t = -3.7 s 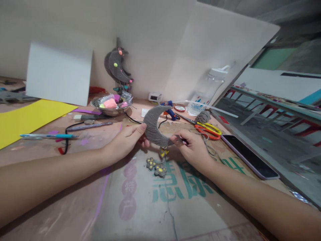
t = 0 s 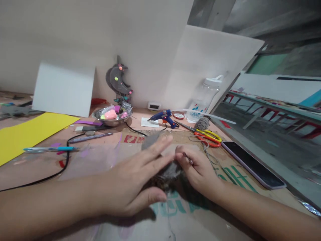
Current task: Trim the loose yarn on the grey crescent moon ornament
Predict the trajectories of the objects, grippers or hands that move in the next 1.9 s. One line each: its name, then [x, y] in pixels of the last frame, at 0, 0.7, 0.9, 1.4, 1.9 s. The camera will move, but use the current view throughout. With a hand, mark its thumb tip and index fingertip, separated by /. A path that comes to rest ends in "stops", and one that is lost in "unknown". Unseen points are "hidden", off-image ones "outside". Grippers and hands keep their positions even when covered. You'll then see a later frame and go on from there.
grey yarn-wrapped crescent moon ornament with flower charms: [151, 145] [147, 135] [144, 134] [146, 134] [134, 105]
small metal thread snips: [188, 159] [163, 180] [165, 189] [194, 139] [184, 150]
left hand: [164, 200]/[177, 155] [152, 140]/[154, 142] [148, 135]/[152, 138] [151, 136]/[153, 136] [139, 107]/[135, 106]
right hand: [175, 154]/[179, 166] [169, 162]/[159, 164] [170, 157]/[161, 161] [183, 137]/[176, 141] [175, 146]/[172, 148]

